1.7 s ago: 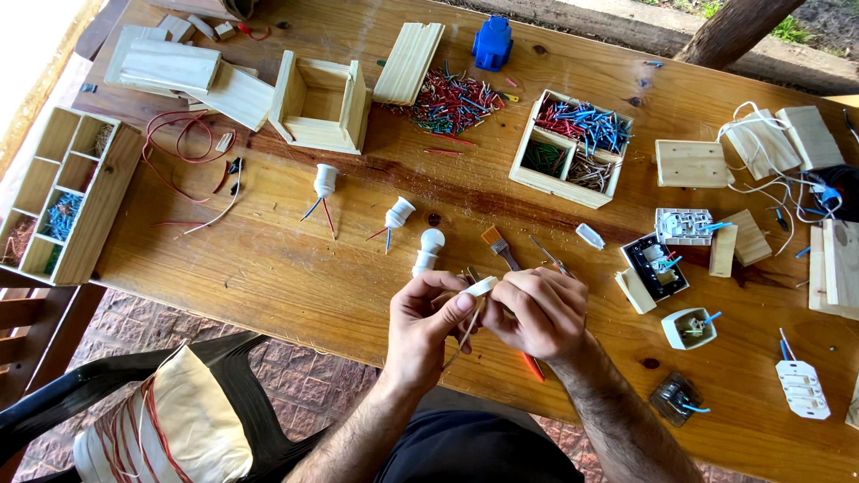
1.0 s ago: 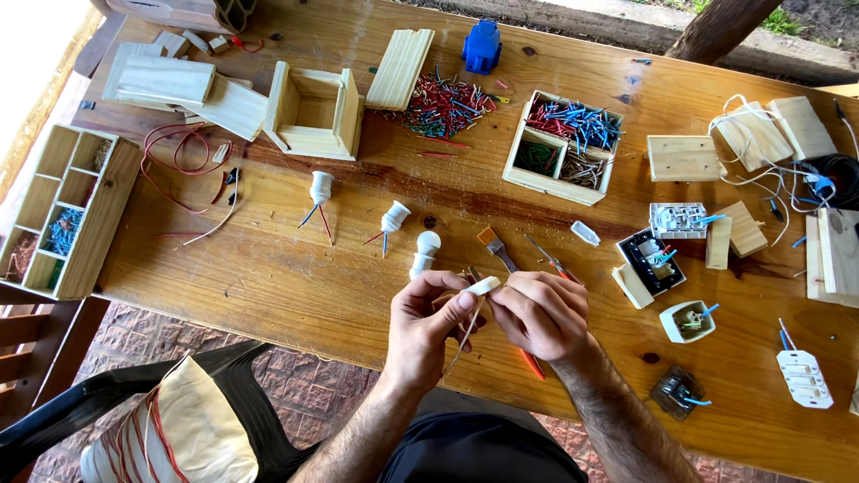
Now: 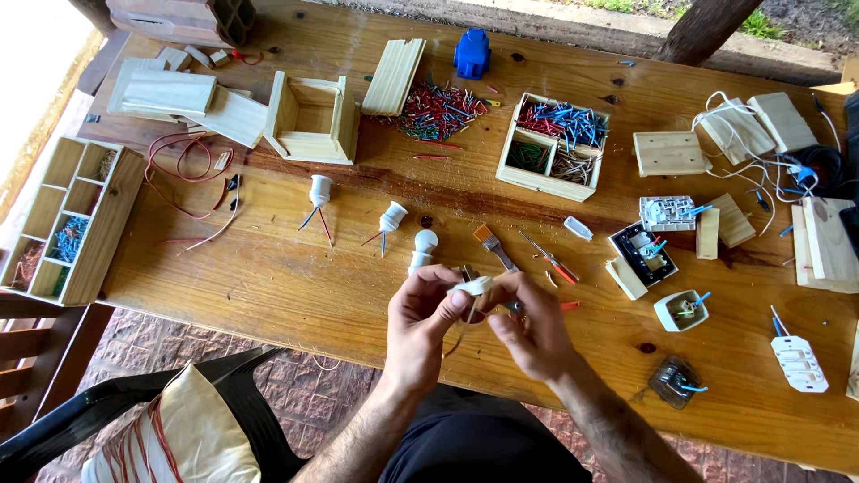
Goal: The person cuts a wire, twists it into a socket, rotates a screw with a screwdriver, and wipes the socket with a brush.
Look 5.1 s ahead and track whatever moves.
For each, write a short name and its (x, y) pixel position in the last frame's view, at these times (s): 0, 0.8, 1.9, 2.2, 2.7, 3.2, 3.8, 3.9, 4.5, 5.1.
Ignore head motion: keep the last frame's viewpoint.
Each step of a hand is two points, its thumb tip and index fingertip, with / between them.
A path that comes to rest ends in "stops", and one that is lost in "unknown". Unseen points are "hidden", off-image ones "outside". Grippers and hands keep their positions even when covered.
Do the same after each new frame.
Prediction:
white electrical plug: (474, 286) (486, 284) (389, 297) (364, 307) (364, 278) (365, 269) (358, 272) (356, 270) (348, 293) (350, 292)
short white wire with black tip: (456, 343) (486, 353) (433, 395) (409, 416) (413, 401) (416, 387) (376, 386) (375, 383) (298, 388) (288, 359)
left hand: (461, 291)/(457, 280) (476, 304)/(467, 293) (374, 309)/(384, 286) (362, 323)/(368, 294) (365, 296)/(372, 285) (353, 279)/(366, 265) (341, 270)/(357, 262) (338, 268)/(356, 260) (340, 271)/(361, 271) (350, 284)/(356, 280)
right hand: (493, 312)/(484, 305) (490, 293)/(481, 286) (401, 299)/(401, 288) (370, 313)/(372, 302) (363, 302)/(372, 300) (364, 316)/(362, 309) (355, 322)/(354, 321) (363, 313)/(361, 316) (357, 301)/(352, 276) (355, 301)/(343, 274)

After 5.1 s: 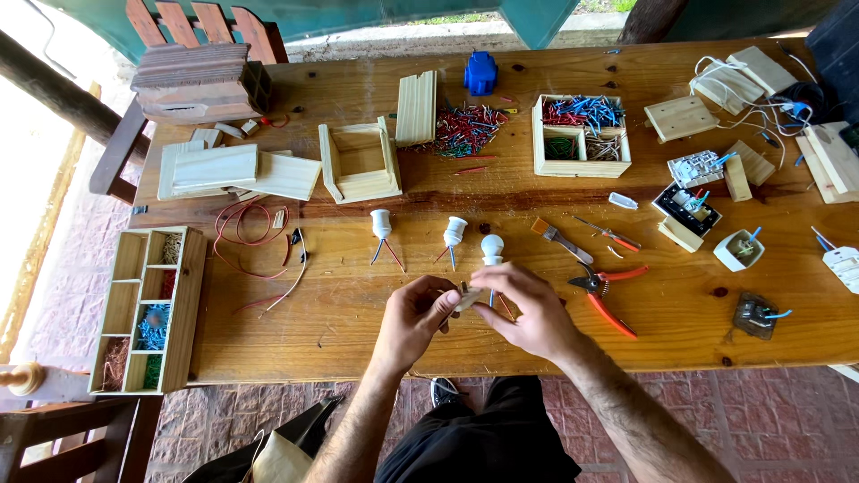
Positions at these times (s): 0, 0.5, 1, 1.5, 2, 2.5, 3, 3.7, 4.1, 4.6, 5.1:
short white wire with black tip: (427, 376) (483, 372) (499, 380) (493, 375) (462, 364) (461, 312) (421, 309) (422, 308) (416, 304) (401, 313) (417, 314)
left hand: (460, 294)/(459, 290) (465, 306)/(457, 283) (463, 303)/(457, 289) (459, 296)/(456, 287) (468, 324)/(454, 312) (459, 320)/(460, 318) (445, 312)/(432, 297) (444, 311)/(444, 300) (447, 311)/(446, 290) (433, 316)/(427, 300) (438, 314)/(436, 315)
right hand: (476, 305)/(466, 281) (480, 302)/(484, 282) (482, 305)/(477, 301) (485, 298)/(479, 291) (480, 294)/(484, 288) (473, 297)/(481, 285) (467, 305)/(476, 285) (465, 322)/(466, 297) (456, 314)/(439, 296) (470, 311)/(460, 300) (470, 319)/(452, 305)

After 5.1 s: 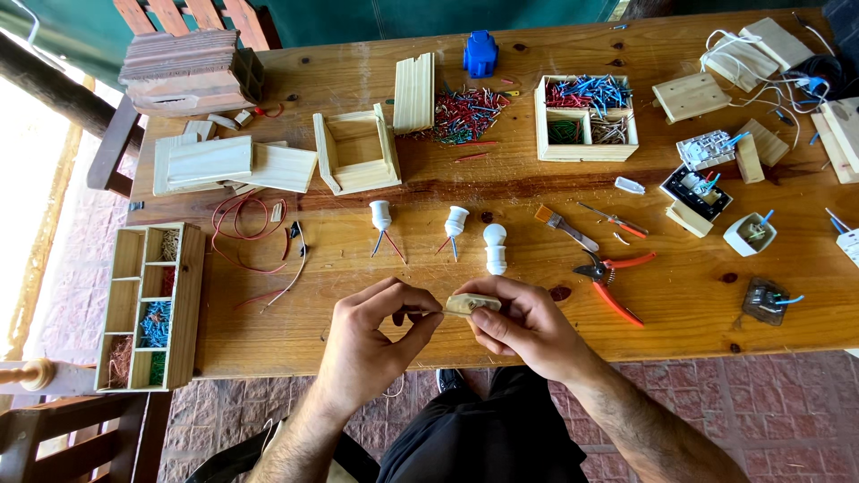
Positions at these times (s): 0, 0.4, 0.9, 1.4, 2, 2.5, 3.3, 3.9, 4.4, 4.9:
short white wire with black tip: (419, 314) (397, 306) (369, 295) (401, 317) (422, 309) (418, 312) (413, 328) (423, 316) (417, 324) (424, 329)
left hand: (440, 313)/(438, 315) (447, 305)/(451, 306) (436, 305)/(454, 319) (440, 313)/(442, 300) (442, 309)/(459, 292) (447, 313)/(454, 299) (456, 316)/(459, 304) (449, 316)/(454, 305) (446, 319)/(454, 308) (451, 328)/(458, 311)
right hand: (474, 317)/(455, 302) (475, 318)/(460, 304) (473, 316)/(454, 310) (469, 322)/(452, 303) (462, 312)/(448, 307) (469, 316)/(456, 296) (462, 321)/(462, 310) (465, 332)/(453, 307) (464, 324)/(454, 313) (461, 324)/(458, 313)

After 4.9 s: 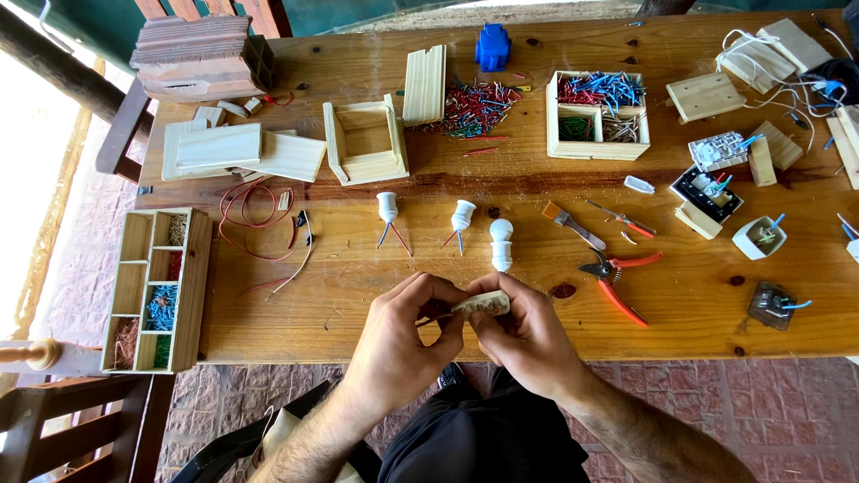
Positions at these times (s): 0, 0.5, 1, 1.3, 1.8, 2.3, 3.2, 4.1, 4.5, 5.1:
white electrical plug: (483, 305) (478, 317) (471, 322) (479, 313) (482, 322) (482, 316) (478, 328) (470, 323) (473, 336) (480, 338)
short white wire with black tip: (431, 321) (425, 324) (429, 325) (427, 324) (354, 283) (379, 279) (388, 294) (384, 294) (378, 259) (414, 289)
left hand: (458, 321)/(466, 304) (456, 326)/(460, 311) (447, 331)/(455, 318) (436, 329)/(439, 322) (449, 330)/(449, 326) (450, 352)/(453, 333) (450, 348)/(455, 332) (422, 349)/(440, 331) (440, 332)/(445, 323) (447, 335)/(444, 331)
right hand: (468, 318)/(465, 307) (465, 331)/(458, 317) (460, 330)/(453, 318) (472, 319)/(464, 317) (459, 335)/(463, 331) (464, 323)/(461, 318) (452, 344)/(454, 335) (467, 322)/(439, 331) (448, 343)/(462, 359) (447, 342)/(450, 353)

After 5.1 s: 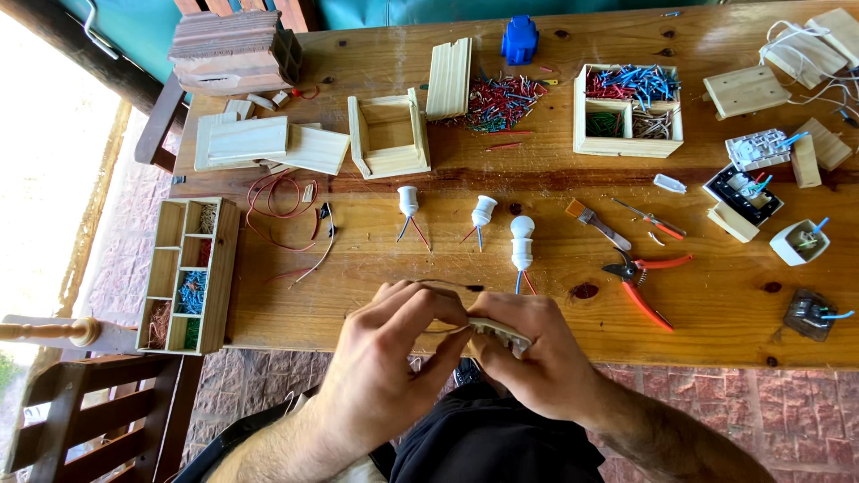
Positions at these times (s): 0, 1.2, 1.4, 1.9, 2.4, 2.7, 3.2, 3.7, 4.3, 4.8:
white electrical plug: (498, 334) (486, 315) (484, 305) (487, 306) (482, 311) (478, 308) (488, 298) (485, 303) (488, 318) (504, 315)
short white wire with black tip: (432, 282) (432, 316) (435, 305) (440, 302) (446, 306) (449, 303) (430, 289) (412, 292) (445, 255) (412, 253)
left hand: (465, 329)/(462, 325) (447, 326)/(458, 315) (449, 316)/(455, 308) (463, 310)/(456, 299) (462, 332)/(456, 303) (455, 315)/(454, 294) (455, 292)/(463, 288) (449, 300)/(442, 299) (448, 319)/(452, 318) (473, 317)/(472, 310)
right hand: (464, 337)/(467, 347) (471, 334)/(471, 305) (476, 319)/(465, 285) (472, 315)/(479, 307) (469, 328)/(489, 310) (450, 330)/(484, 305) (477, 306)/(473, 285) (465, 316)/(479, 283) (475, 338)/(472, 320) (492, 333)/(498, 300)

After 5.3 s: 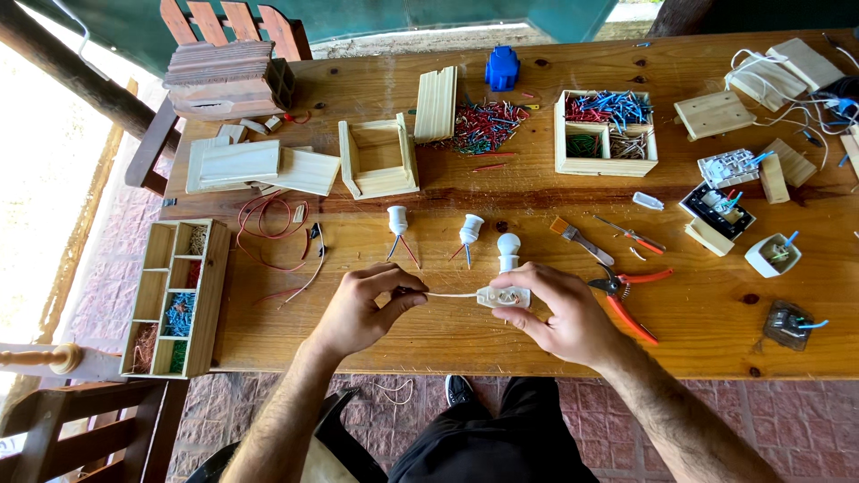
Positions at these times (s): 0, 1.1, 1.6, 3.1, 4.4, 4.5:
white electrical plug: (503, 297) (498, 287) (518, 279) (459, 291) (370, 287) (370, 287)
short white wire with black tip: (446, 295) (429, 278) (442, 278) (396, 301) (352, 307) (352, 307)
coiled red wire: (271, 227) (271, 227) (271, 227) (271, 227) (271, 247) (267, 247)
left hand: (425, 297)/(423, 292) (412, 287)/(383, 311) (396, 292)/(397, 286) (348, 311)/(341, 299) (293, 278)/(309, 269) (283, 284)/(301, 275)
right hand: (498, 311)/(492, 283) (499, 300)/(489, 278) (519, 287)/(510, 274) (470, 305)/(460, 287) (307, 286)/(285, 256) (285, 279)/(263, 250)

